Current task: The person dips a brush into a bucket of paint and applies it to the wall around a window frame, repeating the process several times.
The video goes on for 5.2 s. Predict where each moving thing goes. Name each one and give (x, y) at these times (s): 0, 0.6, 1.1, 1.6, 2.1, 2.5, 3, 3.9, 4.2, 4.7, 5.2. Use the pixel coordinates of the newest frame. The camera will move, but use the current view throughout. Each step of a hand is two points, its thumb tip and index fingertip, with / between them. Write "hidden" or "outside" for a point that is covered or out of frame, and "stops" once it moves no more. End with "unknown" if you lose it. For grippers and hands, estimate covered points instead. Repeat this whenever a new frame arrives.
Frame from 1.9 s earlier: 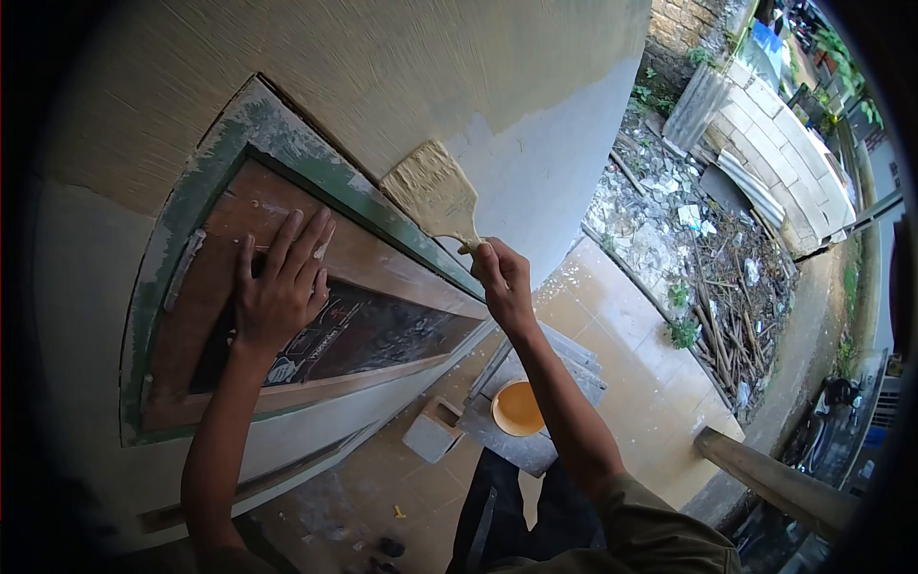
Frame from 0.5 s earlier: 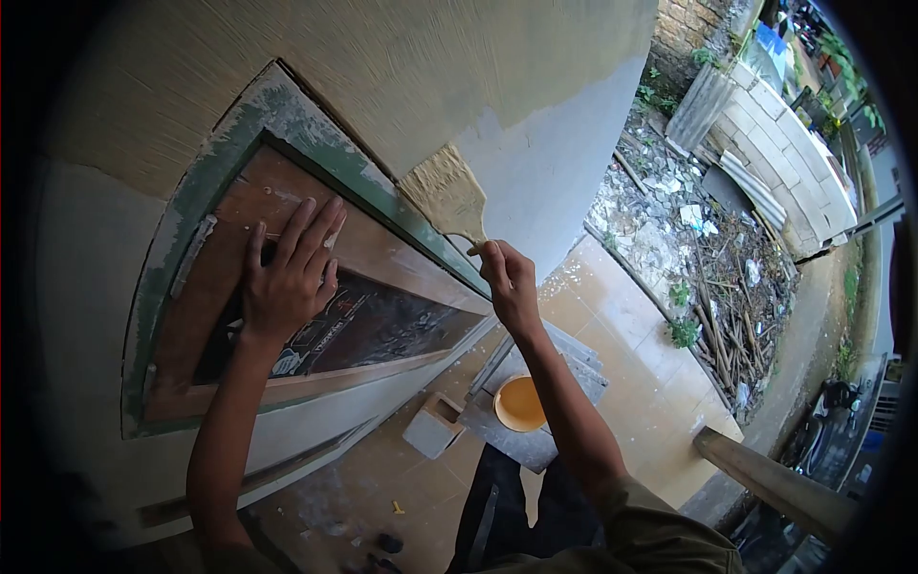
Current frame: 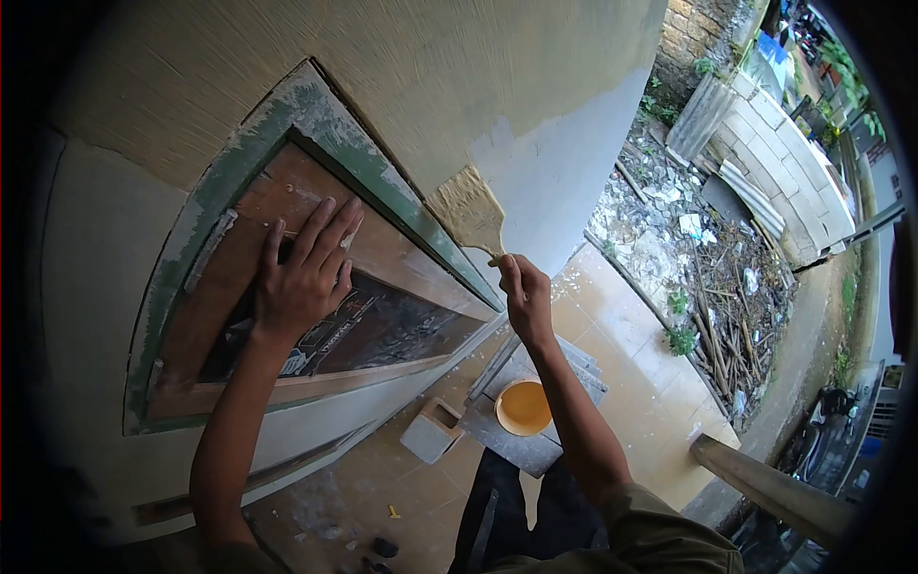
wide paint-covered brush: (475, 218) (468, 196) (503, 199) (493, 192) (464, 187) (474, 204) (486, 231) (548, 386) (534, 415) (531, 404) (530, 404)
right hand: (507, 256)/(493, 265) (503, 237)/(486, 250) (527, 252)/(539, 238) (511, 253)/(526, 239) (488, 246)/(504, 235) (494, 260)/(506, 249) (505, 281)/(515, 271) (560, 416)/(568, 414) (542, 430)/(550, 430) (529, 411)/(531, 410) (535, 418)/(538, 416)

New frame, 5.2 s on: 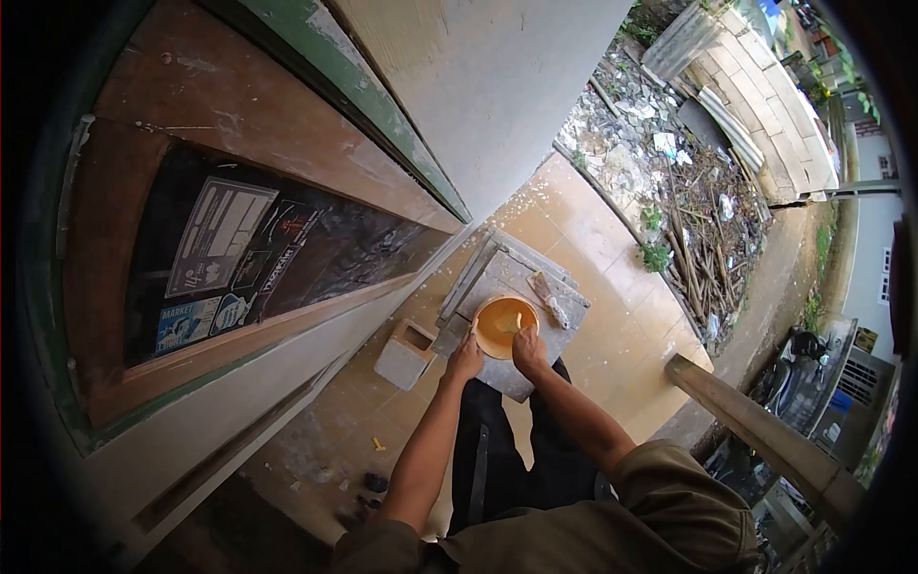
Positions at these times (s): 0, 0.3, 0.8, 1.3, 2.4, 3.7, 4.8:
wide paint-covered brush: (511, 324) (515, 335) (521, 337) (543, 265) (498, 63) (513, 27) (479, 122)
left hand: (478, 346)/(472, 325) (475, 345)/(471, 323) (475, 348)/(467, 325) (358, 241)/(363, 201) (315, 112)/(314, 113) (317, 111)/(312, 111) (330, 129)/(321, 104)
right hand: (518, 339)/(521, 338) (532, 358)/(534, 356) (535, 358)/(542, 358) (568, 311)/(574, 299) (537, 118)/(534, 116) (556, 91)/(545, 92) (520, 169)/(514, 170)

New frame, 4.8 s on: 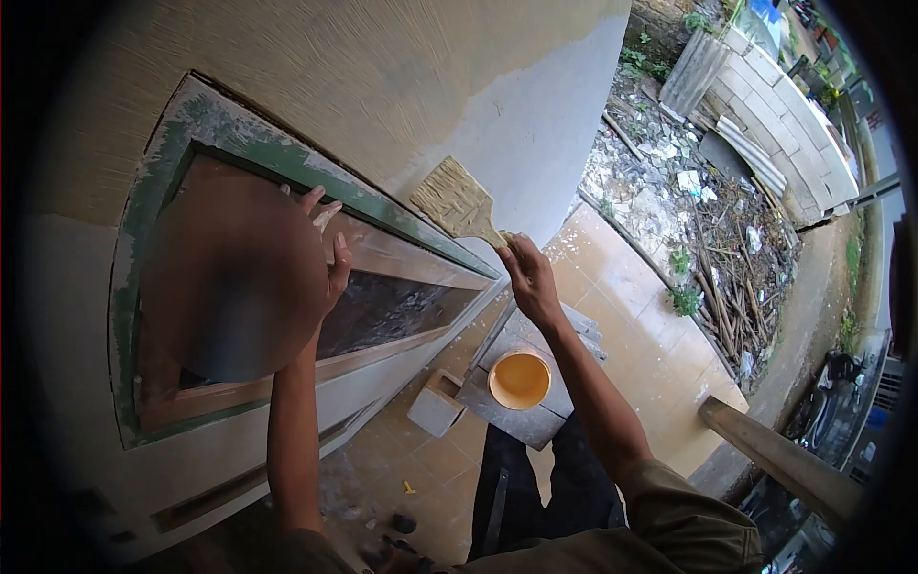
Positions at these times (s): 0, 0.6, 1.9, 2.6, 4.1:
wide paint-covered brush: (465, 208) (430, 195) (455, 210) (435, 189) (453, 167)
left hand: (336, 235)/(329, 214) (333, 240)/(315, 199) stops
right hand: (501, 248)/(499, 247) (461, 235)/(459, 235) (487, 256)/(483, 255) (473, 242)/(471, 239) (479, 212)/(472, 218)

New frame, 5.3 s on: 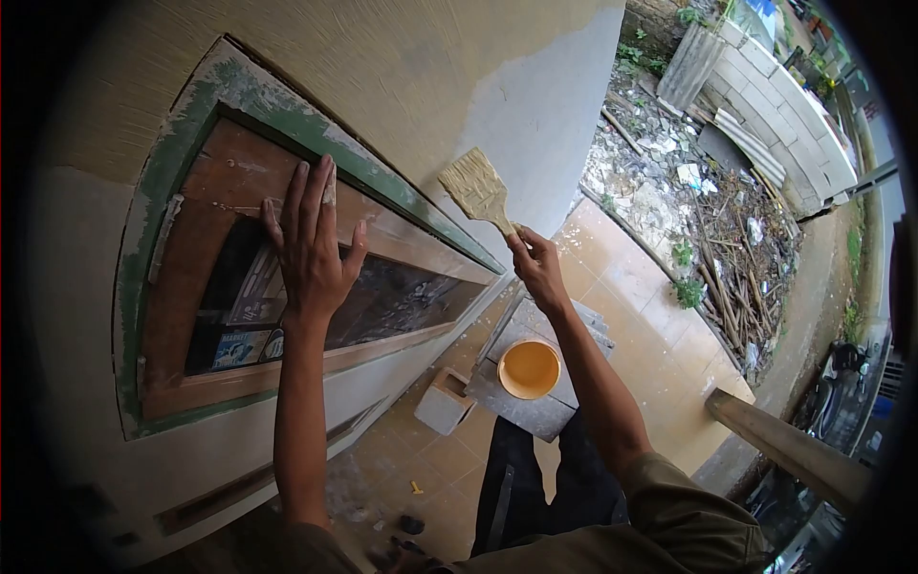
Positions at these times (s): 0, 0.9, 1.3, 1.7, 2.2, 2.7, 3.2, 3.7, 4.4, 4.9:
wide paint-covered brush: (482, 195) (468, 201) (502, 134) (488, 115) (496, 150) (480, 146) (470, 181) (521, 282) (530, 362) (530, 368)
left hand: (357, 222)/(332, 169) (356, 222)/(332, 168) (382, 218)/(334, 172) (393, 213)/(336, 171) (394, 211)/(337, 171) (392, 212)/(340, 170) (395, 214)/(337, 170) (432, 298)/(430, 267) (499, 396)/(494, 378) (511, 389)/(499, 367)
right hand: (511, 240)/(506, 246) (499, 237)/(498, 241) (532, 180)/(523, 188) (520, 155)/(510, 162) (528, 181)/(524, 183) (512, 182)/(506, 183) (506, 217)/(499, 215) (547, 310)/(547, 311) (538, 365)/(541, 367) (542, 384)/(546, 386)

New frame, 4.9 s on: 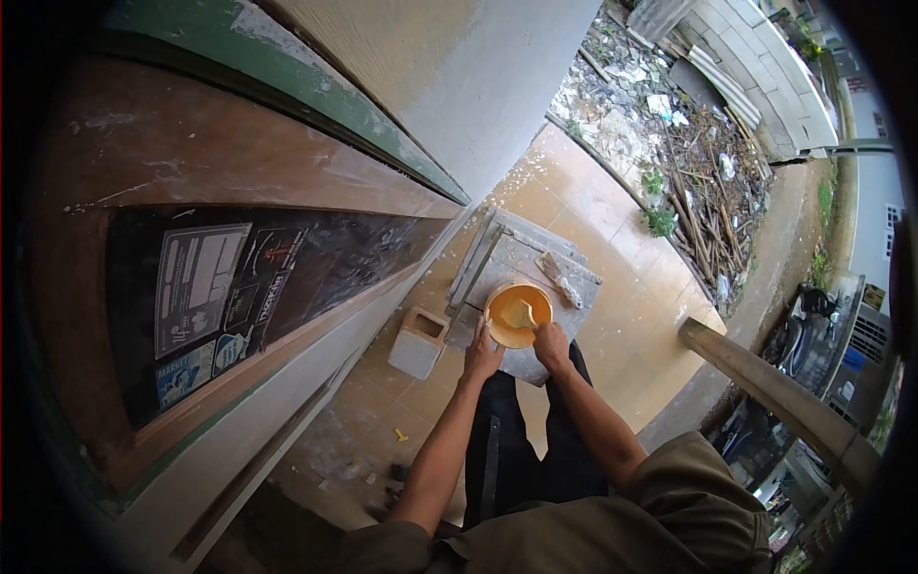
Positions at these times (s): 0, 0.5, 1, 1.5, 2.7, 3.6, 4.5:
wide paint-covered brush: (521, 316) (515, 309) (513, 308) (515, 310) (531, 54) (439, 126) (460, 139)
left hand: (502, 342)/(485, 317) (499, 346)/(485, 312) (495, 339)/(484, 310) (492, 335)/(482, 308) (300, 129)/(251, 60) (304, 126)/(227, 91) unknown
right hand: (536, 332)/(539, 335) (530, 325)/(532, 327) (529, 325)/(531, 324) (533, 328)/(535, 329) (576, 113)/(560, 132) (487, 157)/(483, 174) (505, 173)/(499, 186)

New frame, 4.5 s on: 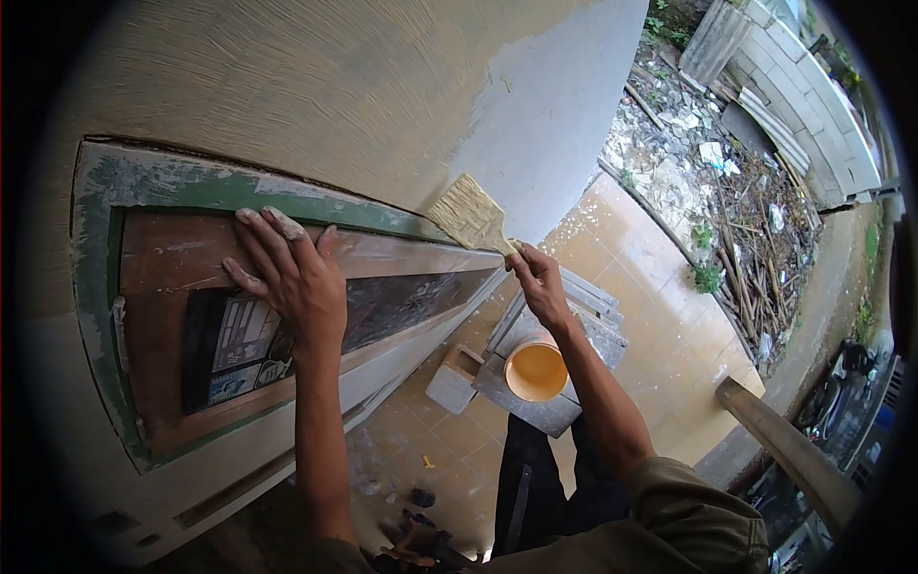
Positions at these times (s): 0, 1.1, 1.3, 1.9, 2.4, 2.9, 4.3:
wide paint-covered brush: (476, 221) (309, 105) (357, 137) (354, 6) (525, 223) (557, 395) (545, 377)
right hand: (513, 255)/(510, 264) (406, 180)/(416, 208) (432, 195)/(440, 217) (444, 91)/(449, 134) (562, 264)/(558, 274) (574, 407)/(579, 411) (557, 394)/(562, 397)

